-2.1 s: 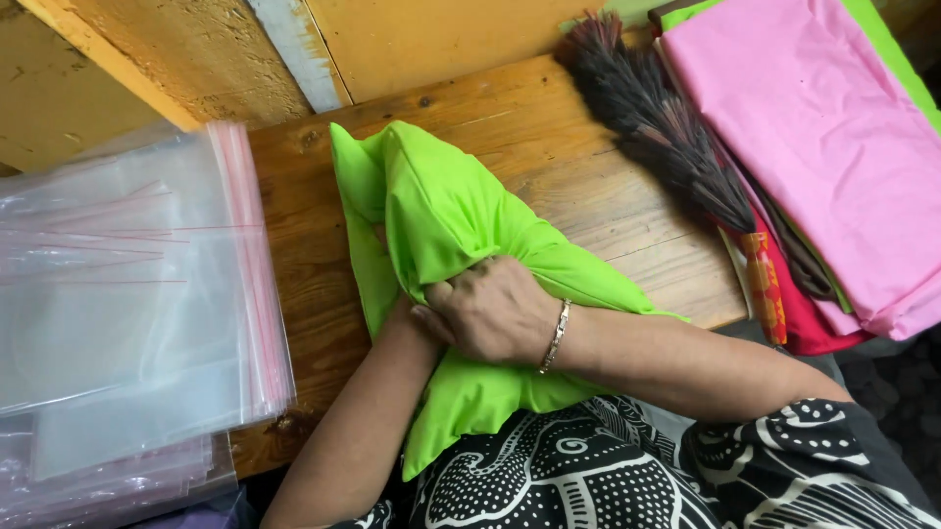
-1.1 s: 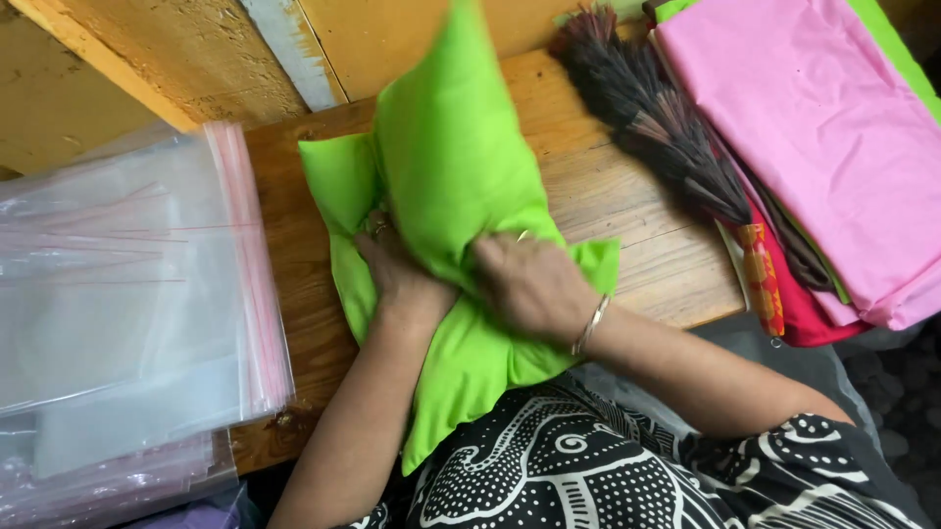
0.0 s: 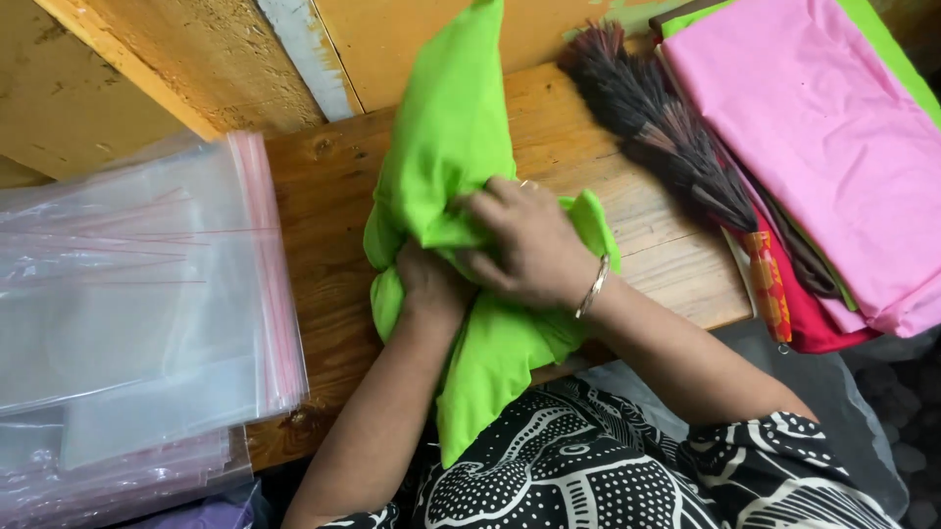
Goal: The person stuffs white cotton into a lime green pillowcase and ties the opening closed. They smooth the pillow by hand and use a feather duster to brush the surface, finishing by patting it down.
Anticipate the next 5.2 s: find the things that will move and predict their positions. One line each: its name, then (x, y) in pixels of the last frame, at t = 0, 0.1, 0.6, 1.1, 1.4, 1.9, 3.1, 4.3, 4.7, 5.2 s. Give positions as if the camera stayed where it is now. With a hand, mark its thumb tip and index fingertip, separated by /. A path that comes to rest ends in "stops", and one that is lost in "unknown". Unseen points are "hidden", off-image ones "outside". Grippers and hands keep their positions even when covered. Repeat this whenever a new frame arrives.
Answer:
lime green pillow: (470, 242) (464, 251) (521, 241) (500, 255) (504, 256) (475, 275) (487, 269) (536, 245) (503, 273) (498, 284)
left hand: (476, 231)/(444, 224) (461, 217)/(446, 227) (438, 193)/(446, 221) (513, 379)/(503, 329) (439, 181)/(389, 123) (463, 203)/(414, 163) (464, 210)/(443, 176) (463, 182)/(430, 124) (472, 210)/(461, 198) (442, 228)/(433, 211)
right hand: (462, 261)/(459, 210) (462, 290)/(451, 244) (642, 128)/(662, 120) (634, 161)/(606, 106) (554, 105)/(590, 140) (457, 194)/(462, 181) (452, 208)/(442, 186) (569, 119)/(626, 82) (472, 222)/(480, 206) (498, 255)/(489, 224)

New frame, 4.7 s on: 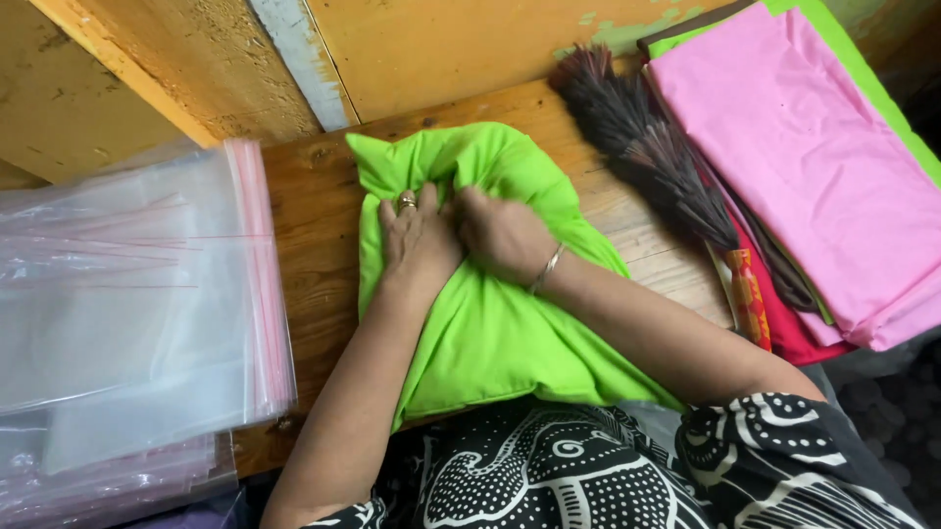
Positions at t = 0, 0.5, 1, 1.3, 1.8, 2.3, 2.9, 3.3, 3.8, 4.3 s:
lime green pillow: (493, 279) (487, 291) (459, 272) (464, 241) (506, 255) (490, 270) (501, 235) (490, 230) (525, 242) (521, 229)
left hand: (463, 218)/(452, 205) (434, 235)/(425, 218) (414, 263)/(345, 180) (464, 275)/(421, 202) (471, 307)/(449, 194) (461, 262)/(412, 153) (445, 297)/(408, 179) (459, 257)/(381, 306) (422, 207)/(397, 248) (493, 269)/(471, 253)
right hand: (462, 229)/(471, 214) (488, 262)/(479, 232) (547, 249)/(566, 172) (546, 276)/(516, 256) (580, 285)/(528, 244) (566, 235)/(548, 146) (542, 316)/(530, 205) (640, 192)/(636, 140) (636, 182)/(639, 132) (580, 281)/(571, 271)

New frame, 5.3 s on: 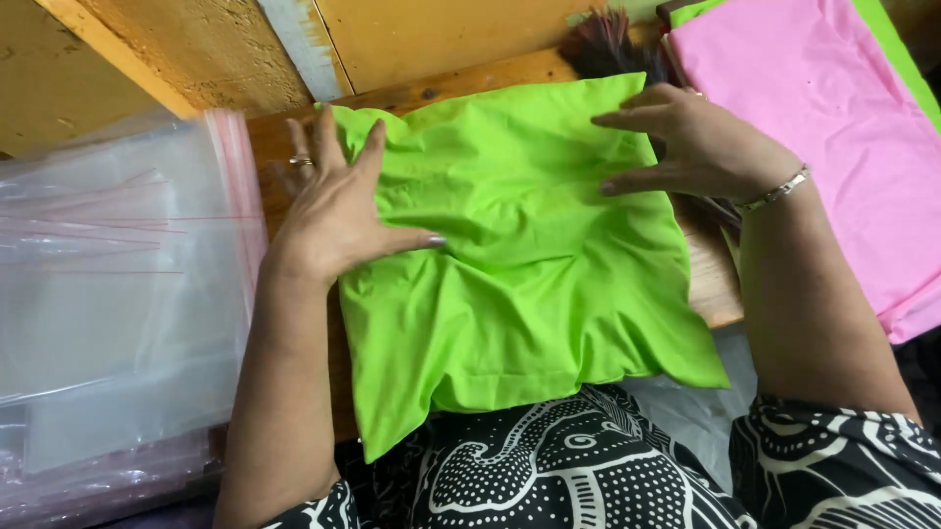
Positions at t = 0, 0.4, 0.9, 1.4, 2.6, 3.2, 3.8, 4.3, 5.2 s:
lime green pillow: (518, 253) (522, 268) (508, 221) (510, 228) (496, 204) (510, 283) (509, 241) (458, 247) (458, 250)
dark feather duster: (640, 66) (640, 66) (640, 66) (640, 66) (640, 66) (640, 66) (640, 66) (640, 66) (725, 129)
left hand: (446, 242)/(377, 123) (479, 213)/(476, 196) (464, 332)/(454, 214) (411, 223)/(323, 147) (444, 258)/(433, 183) (493, 250)/(445, 166) (499, 372)/(530, 272) (457, 220)/(407, 167) (535, 312)/(476, 224)
right hand: (612, 193)/(595, 121) (528, 201)/(522, 189) (578, 328)/(541, 241) (642, 199)/(664, 136) (563, 261)/(540, 209) (524, 232)/(514, 177) (552, 145)/(588, 128) (599, 196)/(602, 159) (745, 175)/(751, 152)

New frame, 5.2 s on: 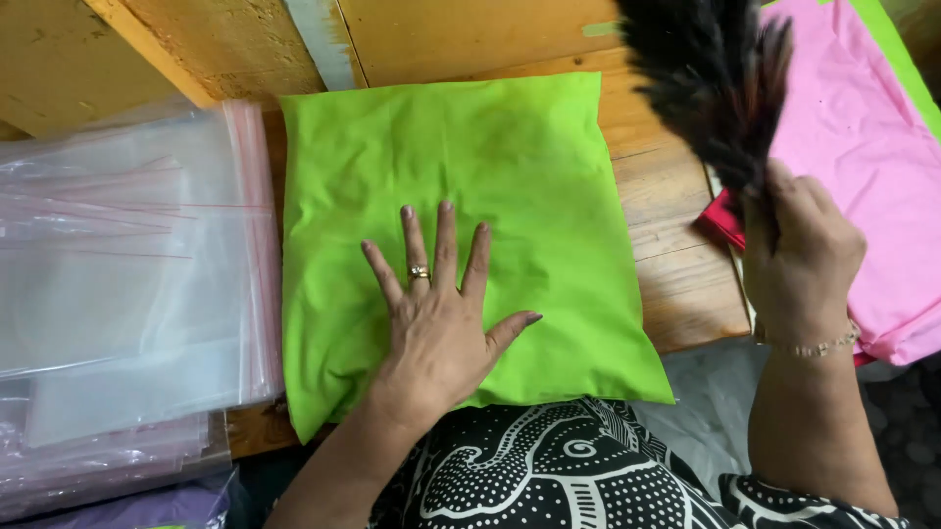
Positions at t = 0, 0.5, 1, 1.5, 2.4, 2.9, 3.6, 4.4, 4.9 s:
lime green pillow: (463, 247) (460, 255) (459, 256) (449, 264) (441, 255) (444, 257) (446, 255) (459, 256) (559, 287)
dark feather duster: (735, 140) (700, 124) (538, 142) (504, 144) (436, 291) (431, 324) (570, 264) (600, 163) (721, 178)
left hand: (537, 312)/(483, 221) (511, 315)/(435, 253) (511, 315)/(438, 246) (490, 349)/(377, 272) (469, 354)/(369, 291) (470, 340)/(376, 288) (455, 350)/(364, 290) (503, 320)/(397, 273) (453, 262)/(480, 267)
right hand: (754, 185)/(760, 161) (720, 162)/(718, 129) (596, 164)/(576, 136) (566, 174)/(548, 142) (530, 276)/(503, 257) (548, 316)/(498, 290) (658, 284)/(641, 253) (689, 212)/(669, 181) (784, 243)/(782, 214)

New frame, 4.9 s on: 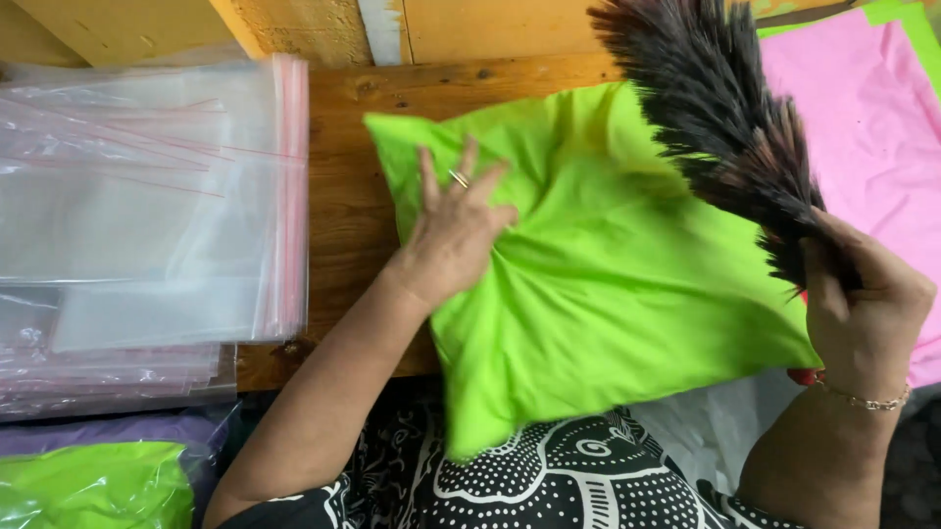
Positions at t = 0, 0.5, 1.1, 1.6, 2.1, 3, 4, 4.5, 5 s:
lime green pillow: (581, 264) (565, 223) (560, 222) (546, 226) (514, 257) (513, 243) (520, 198) (558, 240) (558, 227)
dark feather duster: (757, 162) (593, 247) (607, 174) (630, 169) (622, 223) (737, 199) (807, 169) (715, 181) (669, 197)
left hand: (480, 228)/(505, 237) (531, 289)/(492, 233) (529, 298)/(485, 224) (513, 312)/(439, 269) (469, 209)/(435, 155) (583, 272)/(566, 185) (535, 253)/(454, 184) (502, 194)/(466, 148) (500, 186)/(426, 161)
right hand: (813, 242)/(814, 211) (655, 304)/(651, 261) (682, 210)/(654, 176) (698, 231)/(681, 180) (699, 282)/(680, 242) (790, 282)/(791, 247) (827, 238)/(831, 202) (768, 253)/(754, 208) (728, 271)/(719, 224)

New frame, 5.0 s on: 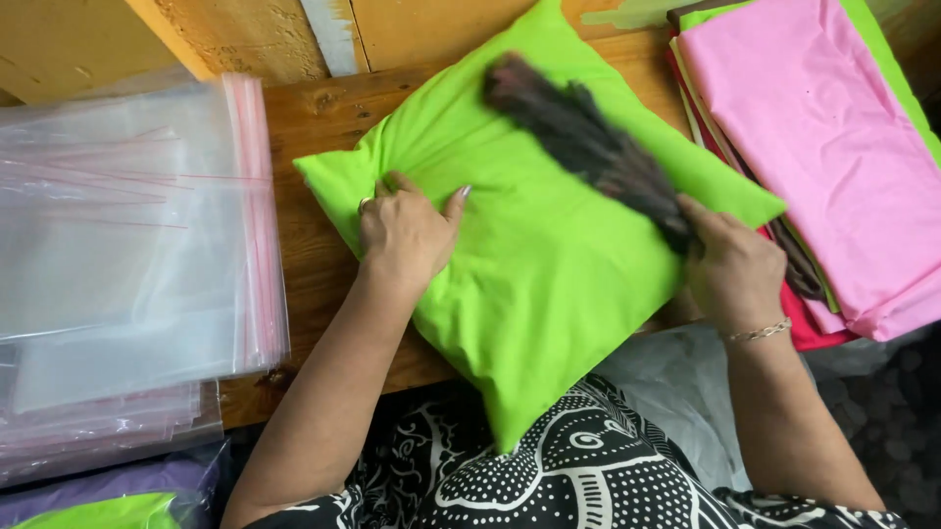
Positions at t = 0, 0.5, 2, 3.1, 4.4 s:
lime green pillow: (529, 220) (519, 229) (518, 228) (519, 260) (537, 249)
dark feather duster: (632, 176) (684, 171) (576, 236) (550, 235) (484, 174)
left hand: (465, 186)/(387, 172) (482, 217)/(437, 165) (443, 201)/(411, 177) (431, 226)/(392, 198) (450, 220)/(370, 161)
right hand: (699, 240)/(683, 196) (730, 249)/(722, 203) (659, 297)/(631, 251) (635, 289)/(601, 251) (562, 204)/(525, 169)

